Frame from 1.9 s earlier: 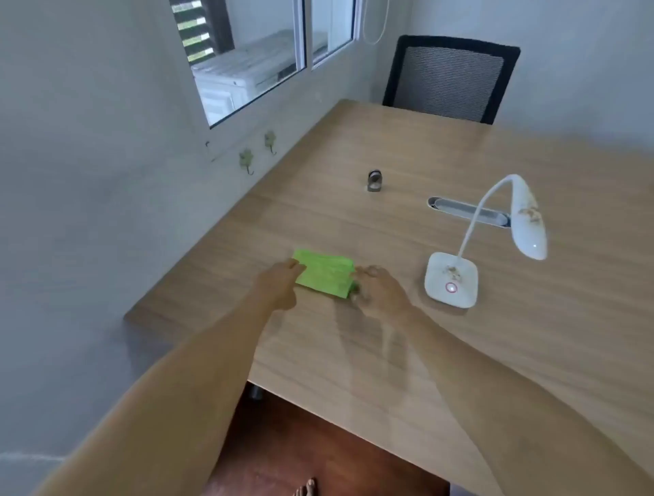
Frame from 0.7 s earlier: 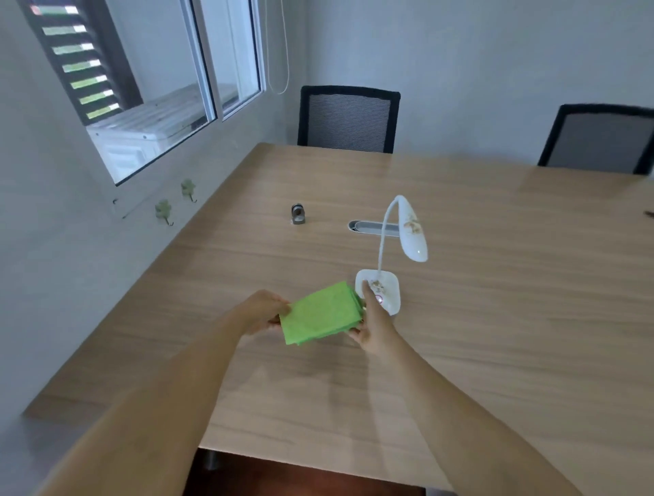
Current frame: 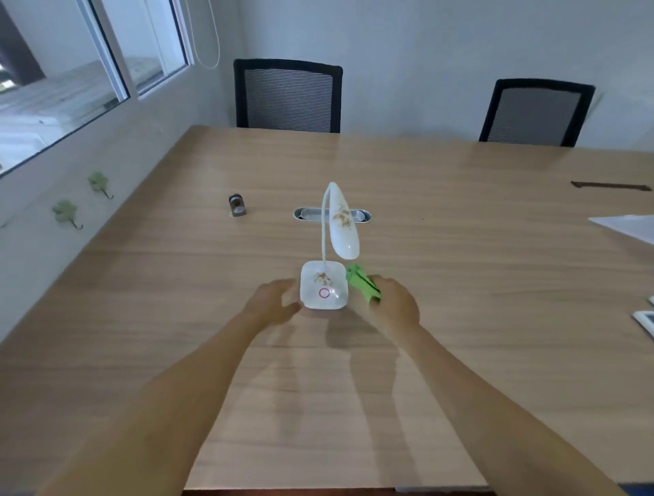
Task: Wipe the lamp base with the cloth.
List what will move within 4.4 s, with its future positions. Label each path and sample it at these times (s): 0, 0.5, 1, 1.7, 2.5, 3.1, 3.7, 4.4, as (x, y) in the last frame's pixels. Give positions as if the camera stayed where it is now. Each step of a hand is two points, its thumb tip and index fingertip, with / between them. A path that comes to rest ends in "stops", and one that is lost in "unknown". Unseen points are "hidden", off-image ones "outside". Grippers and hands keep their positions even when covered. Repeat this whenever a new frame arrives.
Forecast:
green cloth: (363, 283) (317, 282) (332, 280) (333, 287) (314, 284) (332, 307) (337, 293) (348, 289)
left hand: (301, 304)/(292, 281) (309, 303)/(307, 292) (305, 305)/(303, 281) (306, 304)/(305, 279) (308, 304)/(302, 292) (308, 306)/(302, 284) (307, 304)/(304, 276) (307, 302)/(305, 275)
right hand: (371, 295)/(365, 282) (339, 289)/(321, 272) (349, 285)/(336, 267) (353, 294)/(335, 276) (332, 287)/(323, 275) (351, 306)/(326, 299) (361, 305)/(337, 289) (357, 278)/(354, 275)

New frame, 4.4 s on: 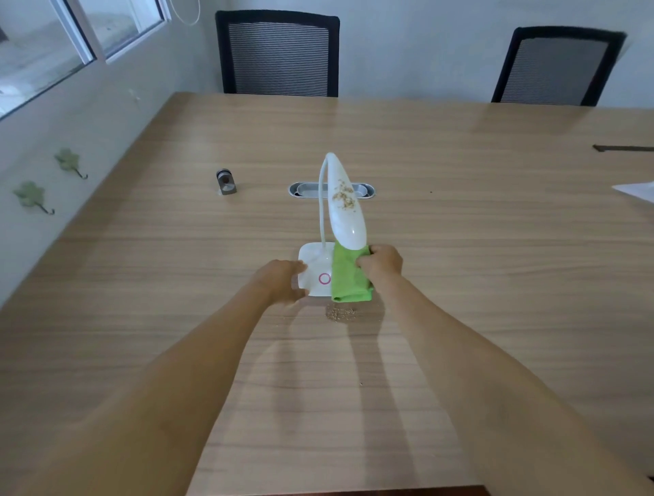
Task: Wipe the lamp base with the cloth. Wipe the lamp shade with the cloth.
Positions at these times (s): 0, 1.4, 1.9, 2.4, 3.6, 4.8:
green cloth: (350, 274) (387, 143) (352, 207) (362, 187) (335, 261) (336, 364)
left hand: (306, 289)/(303, 259) (325, 136)/(328, 166) (332, 161)/(338, 172) (342, 170)/(339, 170) (333, 157)/(336, 171) (324, 159)/(321, 172)
right hand: (360, 262)/(357, 259) (418, 157)/(392, 130) (403, 208)/(361, 191) (414, 189)/(374, 172) (392, 260)/(348, 251) (371, 341)/(349, 339)

